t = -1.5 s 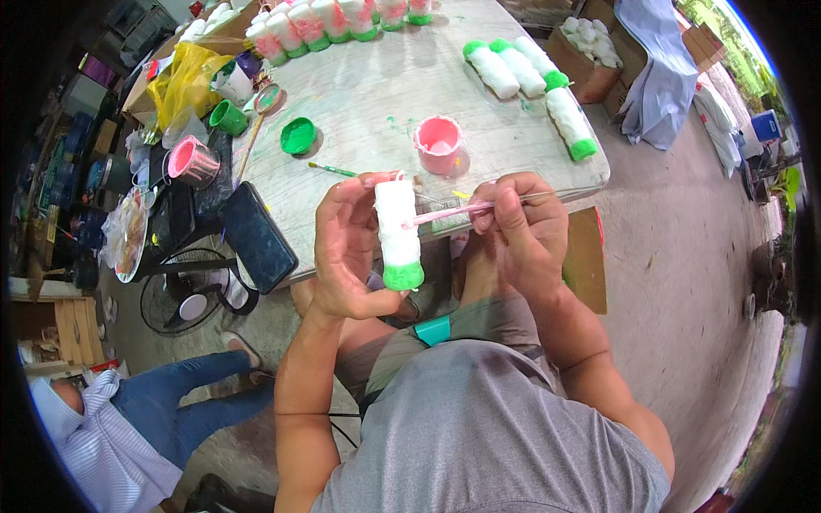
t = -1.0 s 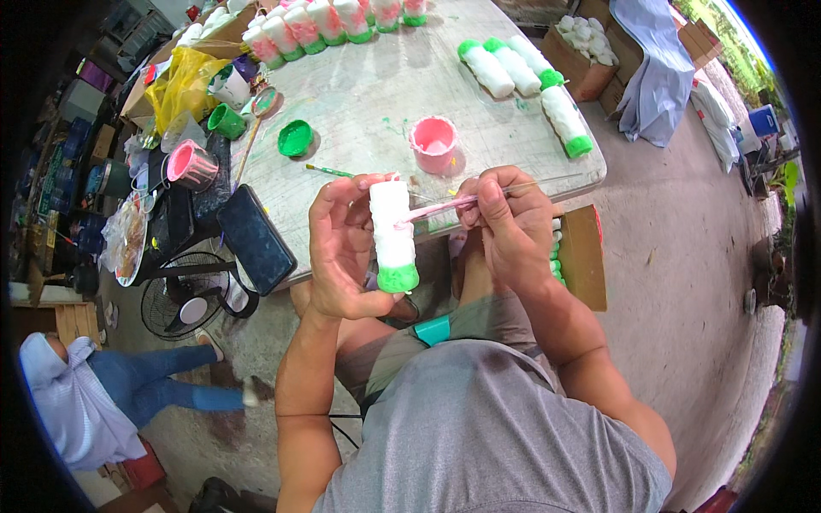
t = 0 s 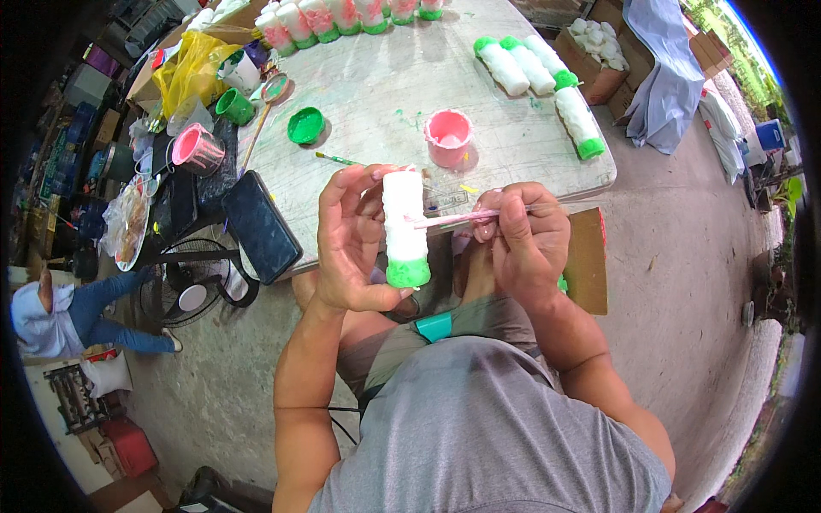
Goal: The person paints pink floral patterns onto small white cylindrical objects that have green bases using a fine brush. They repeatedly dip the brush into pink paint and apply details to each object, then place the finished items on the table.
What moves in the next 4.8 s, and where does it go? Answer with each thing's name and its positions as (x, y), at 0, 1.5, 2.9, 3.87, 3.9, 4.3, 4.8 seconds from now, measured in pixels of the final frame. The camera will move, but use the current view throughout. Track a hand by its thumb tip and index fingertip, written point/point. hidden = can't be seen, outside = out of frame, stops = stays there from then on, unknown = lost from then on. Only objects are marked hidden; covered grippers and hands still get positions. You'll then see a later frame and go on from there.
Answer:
pink paintbrush with clear handle: (482, 214) (482, 230) (471, 237) (481, 220) (481, 219) (479, 211) (488, 198)
left hand: (409, 293)/(355, 161) (425, 267)/(365, 168) stops
right hand: (512, 205)/(496, 207) (496, 230)/(489, 230) (478, 239)/(479, 240) (502, 210)/(492, 214) (503, 203)/(491, 209) (499, 192)/(490, 198) (512, 177)/(503, 189)

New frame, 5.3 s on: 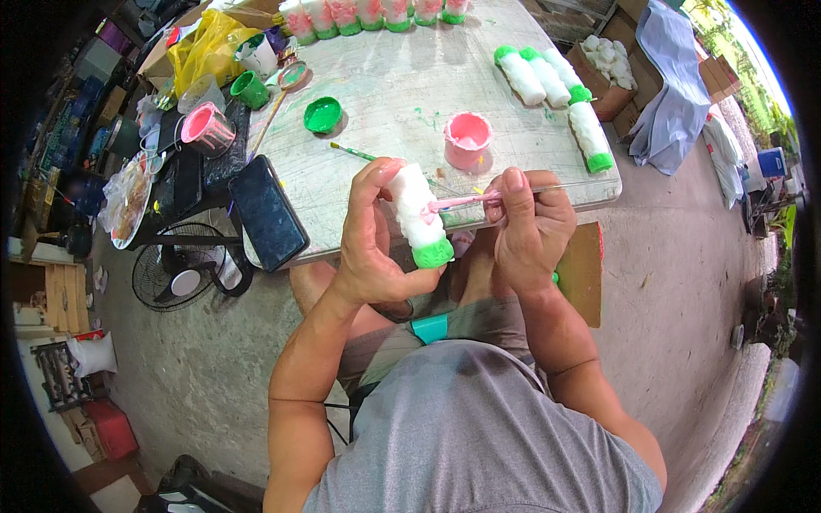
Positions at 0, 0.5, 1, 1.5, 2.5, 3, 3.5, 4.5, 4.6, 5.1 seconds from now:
white cylindrical candle with green base: (419, 215) (419, 216) (420, 216) (425, 222) stops
pink paintbrush with clear handle: (490, 196) (478, 204) (492, 202) (488, 189) (498, 238) (501, 193) (505, 196) (500, 214) stops
left hand: (429, 259)/(391, 160) (431, 260)/(393, 160) (434, 262)/(394, 158) (432, 272)/(401, 164) (431, 279)/(406, 169) (432, 281)/(407, 172) (433, 276)/(406, 169) (448, 259)/(425, 177) (446, 257)/(424, 178) (441, 258)/(421, 176)
right hand: (510, 176)/(504, 189) (492, 185)/(491, 198) (508, 189)/(508, 193) (503, 167)/(498, 177) (503, 246)/(509, 233) (523, 171)/(510, 181) (533, 174)/(520, 183) (510, 202)/(515, 205) (510, 192)/(510, 199) (512, 192)/(512, 198)

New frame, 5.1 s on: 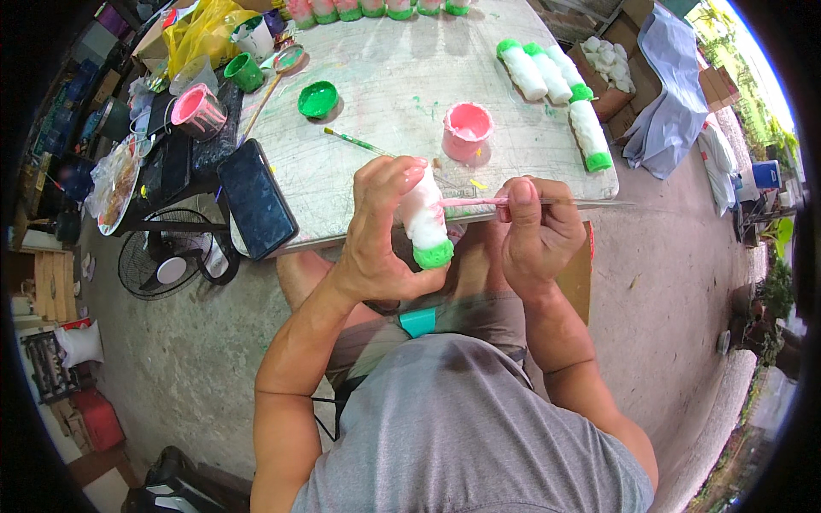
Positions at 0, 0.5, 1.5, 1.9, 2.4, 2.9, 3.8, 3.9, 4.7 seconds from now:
white cylindrical candle with green base: (425, 217) (421, 213) (423, 214) (432, 214) (437, 222) (439, 224) (440, 223) (440, 222) (448, 223)
pink paintbrush with clear handle: (498, 201) (494, 211) (490, 193) (492, 221) (517, 214) (510, 220) (533, 216) stops
left hand: (433, 251)/(419, 165) (432, 255)/(396, 160) (428, 247)/(415, 171) (445, 247)/(417, 169) (459, 252)/(401, 175) (459, 252)/(404, 175) (459, 259)/(395, 175) (457, 263)/(393, 177) (458, 265)/(409, 187)
right hand: (510, 186)/(511, 192) (508, 193)/(510, 200) (501, 163)/(500, 182) (498, 206)/(507, 214) (546, 199)/(542, 210) (532, 203)/(527, 214) (559, 204)/(556, 212) (561, 210)/(557, 214) (566, 213)/(557, 214)

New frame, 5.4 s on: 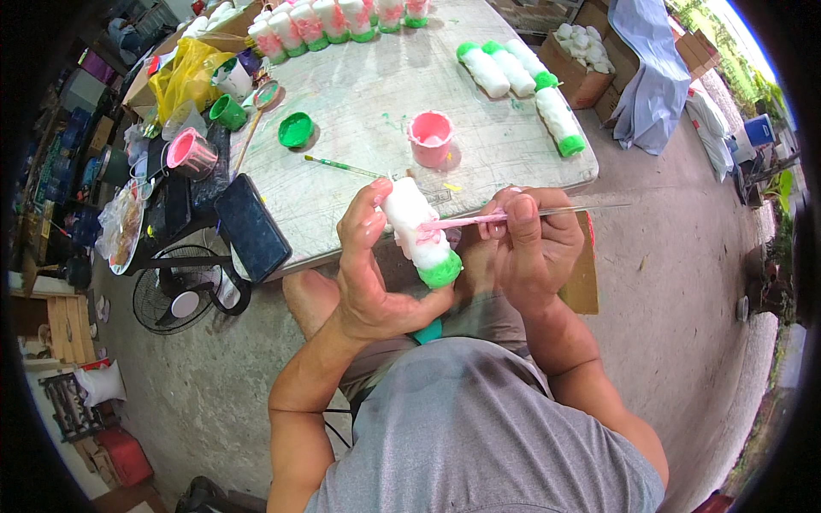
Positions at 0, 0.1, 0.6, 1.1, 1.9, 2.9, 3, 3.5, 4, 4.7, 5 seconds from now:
white cylindrical candle with green base: (421, 232) (423, 233) (417, 238) (420, 238) (419, 243) (419, 243) (419, 242) (420, 245) (403, 241) stops
pink paintbrush with clear handle: (495, 218) (501, 210) (489, 215) (488, 219) (493, 247) (494, 236) (499, 234) (493, 239) (503, 231) (484, 243) (485, 244)
left hand: (442, 270)/(377, 208) (441, 270)/(382, 209) (427, 260)/(389, 203) (434, 266)/(392, 207) (440, 264)/(384, 197) (439, 265)/(388, 195) (437, 265)/(388, 196) (437, 269)/(390, 199) (427, 289)/(358, 193) (427, 272)/(363, 187) (428, 273)/(365, 190)
right hand: (520, 203)/(517, 203) (524, 198)/(521, 199) (507, 204)/(508, 202) (504, 206)/(507, 207) (509, 236)/(511, 235) (516, 219)/(513, 223) (519, 220)/(516, 224) (511, 218)/(510, 225) (530, 216)/(523, 219) (492, 238)/(498, 233) (493, 237)/(498, 235)

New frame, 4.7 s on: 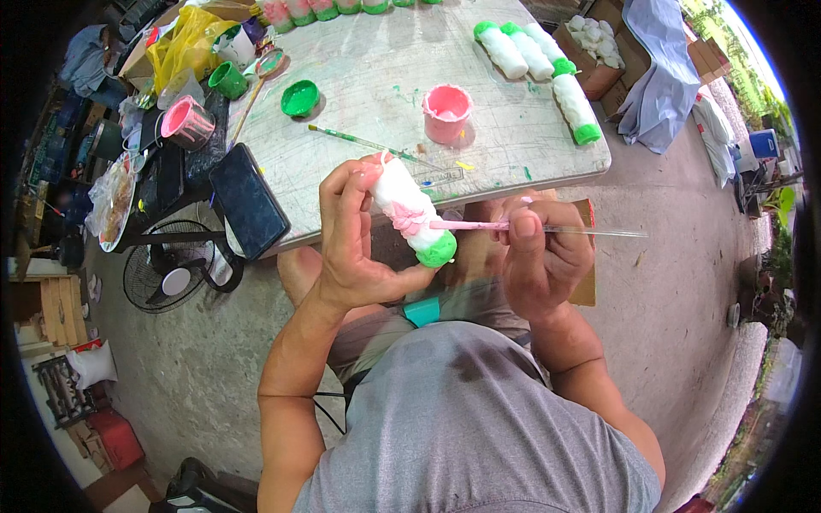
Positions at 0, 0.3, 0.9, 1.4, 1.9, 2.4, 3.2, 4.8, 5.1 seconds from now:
white cylindrical candle with green base: (412, 212) (414, 214) (418, 216) (416, 217) (411, 204) (425, 220) (449, 249) (423, 200) (424, 201)
pink paintbrush with clear handle: (500, 226) (501, 226) (507, 232) (530, 210) (537, 212) (546, 205) (508, 163) (489, 211) (489, 208)
left hand: (434, 253)/(373, 159) (435, 254)/(376, 161) (441, 256)/(378, 161) (437, 266)/(371, 152) (418, 260)/(351, 129) (431, 279)/(361, 154) (446, 327)/(370, 155) (419, 247)/(380, 128) (423, 245)/(382, 127)
right hand: (509, 220)/(516, 216) (509, 220)/(515, 217) (517, 222)/(523, 221) (559, 196)/(549, 198) (569, 229)/(553, 201) (577, 236)/(560, 204) (461, 315)/(493, 172) (493, 222)/(495, 209) (492, 220)/(493, 208)

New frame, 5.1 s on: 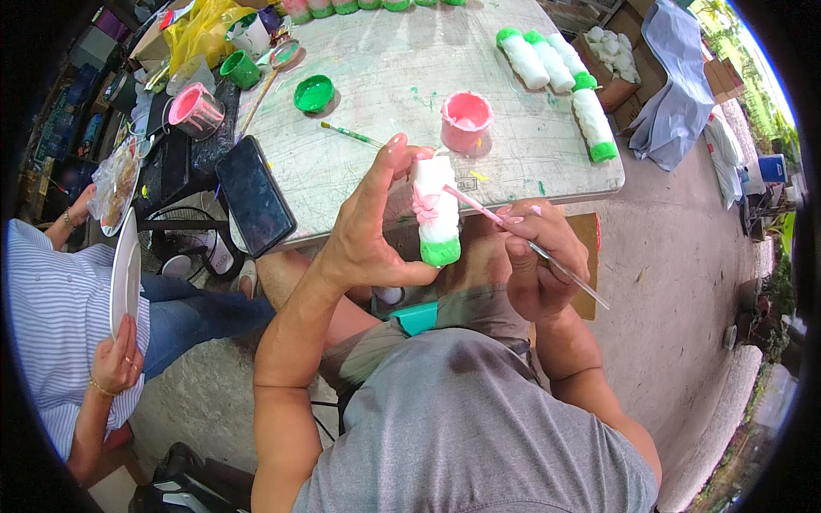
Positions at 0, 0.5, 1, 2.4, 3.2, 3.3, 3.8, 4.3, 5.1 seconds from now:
white cylindrical candle with green base: (436, 210) (437, 211) (433, 205) (418, 195) (414, 186) (418, 189) (436, 244) (440, 248) (415, 199)
pink paintbrush with clear handle: (503, 223) (499, 227) (543, 184) (529, 158) (556, 203) (555, 203) (538, 202) (498, 163) (549, 159)
left hand: (431, 253)/(399, 132) (430, 252)/(400, 132) (432, 252)/(387, 125) (424, 247)/(375, 117) (418, 244)/(361, 119) (422, 252)/(365, 122) (436, 329)/(342, 147) (433, 302)/(374, 146) (425, 252)/(365, 116)
right hand: (505, 236)/(507, 224) (503, 235)/(505, 224) (540, 195)/(551, 181) (532, 176)/(533, 163) (567, 218)/(565, 198) (579, 218)/(568, 197) (459, 331)/(510, 207) (454, 315)/(466, 174) (559, 168)/(544, 146)

